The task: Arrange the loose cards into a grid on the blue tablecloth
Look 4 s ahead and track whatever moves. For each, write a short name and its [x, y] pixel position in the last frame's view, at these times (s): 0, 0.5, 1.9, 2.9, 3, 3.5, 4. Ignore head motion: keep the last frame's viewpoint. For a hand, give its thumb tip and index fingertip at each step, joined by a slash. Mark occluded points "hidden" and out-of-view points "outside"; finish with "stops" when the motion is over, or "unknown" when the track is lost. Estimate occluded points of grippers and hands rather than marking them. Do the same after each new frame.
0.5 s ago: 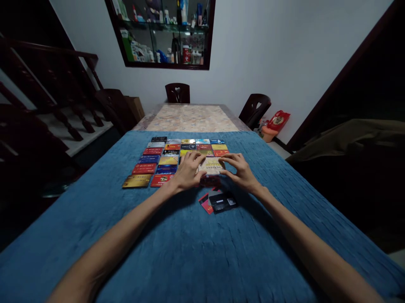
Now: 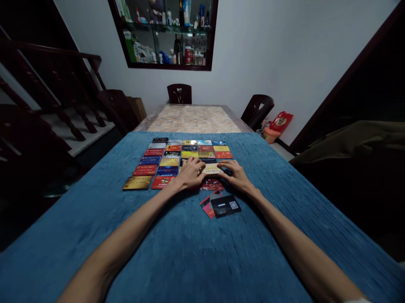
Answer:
left hand: [205, 173]/[205, 169] [205, 175]/[205, 172] [204, 174]/[206, 174] [217, 197]/[218, 190] [219, 204]/[220, 194] [220, 221]/[218, 200] [220, 219]/[217, 203]
right hand: [217, 172]/[215, 166] [216, 175]/[214, 169] [217, 174]/[214, 172] [223, 184]/[219, 182] [226, 189]/[222, 187] [233, 218]/[227, 199] [234, 216]/[226, 200]

